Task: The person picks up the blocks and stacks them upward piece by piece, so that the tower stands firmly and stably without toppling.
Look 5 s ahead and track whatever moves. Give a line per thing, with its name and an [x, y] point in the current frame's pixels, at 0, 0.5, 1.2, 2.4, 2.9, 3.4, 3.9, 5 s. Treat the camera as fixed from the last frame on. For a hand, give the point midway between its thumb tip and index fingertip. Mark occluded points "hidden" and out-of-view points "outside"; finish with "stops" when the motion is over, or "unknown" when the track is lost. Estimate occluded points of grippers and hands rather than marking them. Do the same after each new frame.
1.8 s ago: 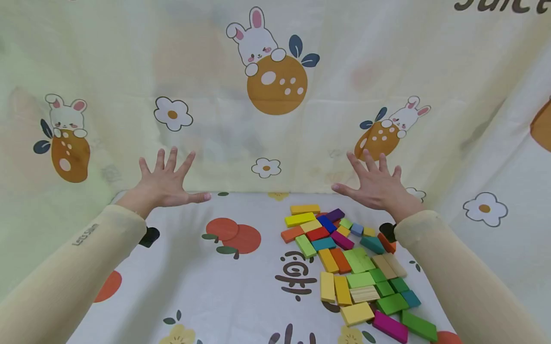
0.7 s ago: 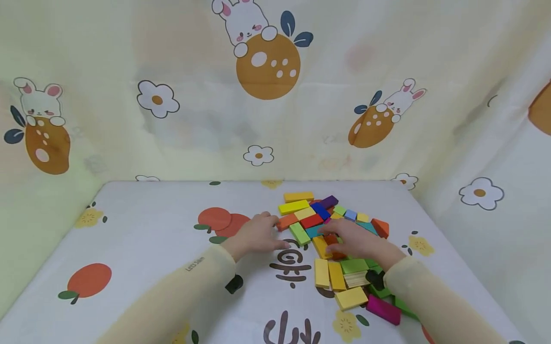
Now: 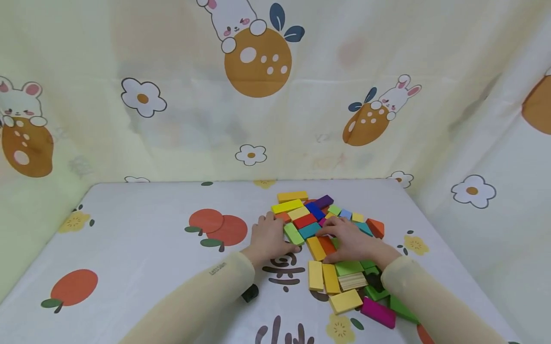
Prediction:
light green block: [294, 234] [276, 254] [226, 282] [219, 282] stops
orange-yellow block: [316, 248] [309, 249] [249, 279] [232, 280] stops
pale yellow block: [316, 275] [316, 275] [316, 275] [316, 275] [311, 277] [254, 278] [247, 279] [246, 279]
left hand: [299, 237] [281, 252] [235, 278] [228, 279] stops
right hand: [325, 246] [317, 248] [263, 276] [302, 254] [316, 276] [265, 276] [259, 277] [330, 275]

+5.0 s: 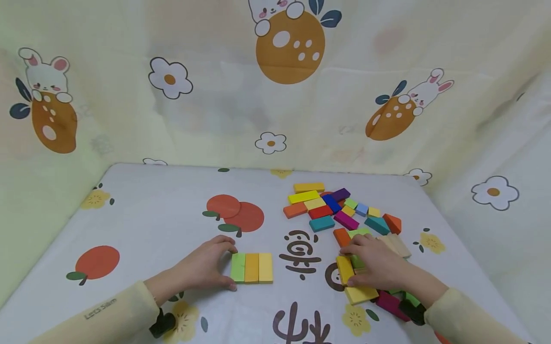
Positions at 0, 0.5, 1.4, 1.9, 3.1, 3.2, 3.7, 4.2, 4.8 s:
golden yellow block: [345, 269] [332, 268] [279, 267] stops
teal block: [322, 224] [322, 224] [322, 224] [322, 224] [322, 224] [322, 224] [322, 224] [320, 224] [289, 239]
right hand: [347, 268] [339, 265] [290, 263] [290, 265] [293, 265] [293, 265] [324, 225] [334, 222] [307, 237]

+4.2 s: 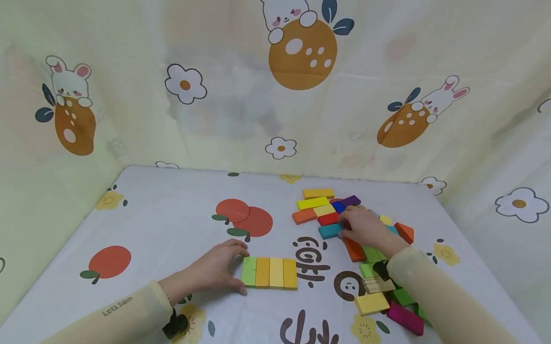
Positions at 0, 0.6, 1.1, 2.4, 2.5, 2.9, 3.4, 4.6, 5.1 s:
teal block: [330, 230] [298, 245] [271, 246] [255, 251] stops
red-orange block: [354, 249] [354, 249] [354, 249] [354, 249] [354, 249] [354, 249] [354, 249] [353, 247] [338, 243]
right hand: [344, 229] [316, 243] [291, 243] [271, 247] [272, 248] [272, 248] [273, 249] [351, 246] [340, 245]

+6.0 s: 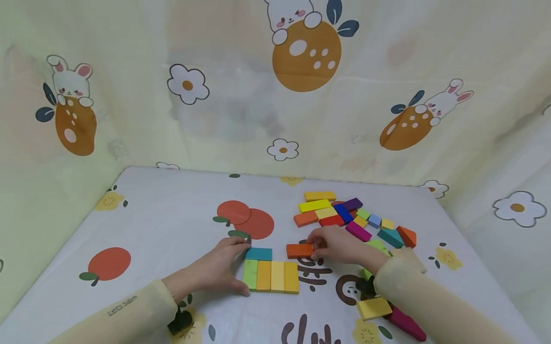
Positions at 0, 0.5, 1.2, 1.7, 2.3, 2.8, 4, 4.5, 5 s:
red-orange block: [300, 250] [285, 254] stops
pale yellow block: [374, 308] [374, 308] [374, 308] [374, 308] [373, 307] [343, 311] [278, 306] [256, 299] [256, 298]
right hand: [318, 249] [303, 252] [303, 253] [346, 260] [385, 303] [356, 307] [301, 304] [280, 301] [279, 300]

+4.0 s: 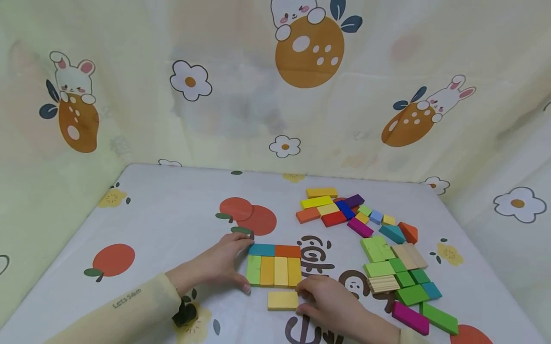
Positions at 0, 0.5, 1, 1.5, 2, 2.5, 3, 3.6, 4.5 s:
pale yellow block: [282, 301] [261, 295] stops
right hand: [304, 299] [283, 296] [282, 295] [280, 296] [312, 248] [308, 249] [307, 249] stops

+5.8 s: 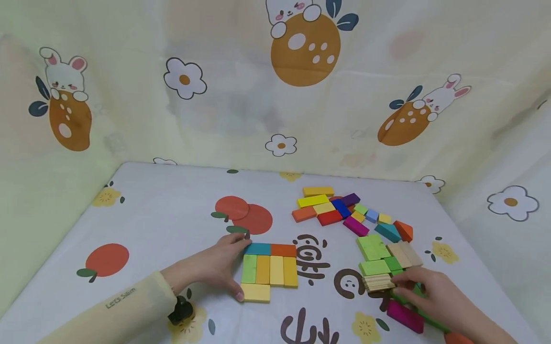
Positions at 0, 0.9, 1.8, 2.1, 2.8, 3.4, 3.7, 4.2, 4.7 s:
magenta block: [405, 316] hidden [308, 301] [292, 295] [285, 294] stops

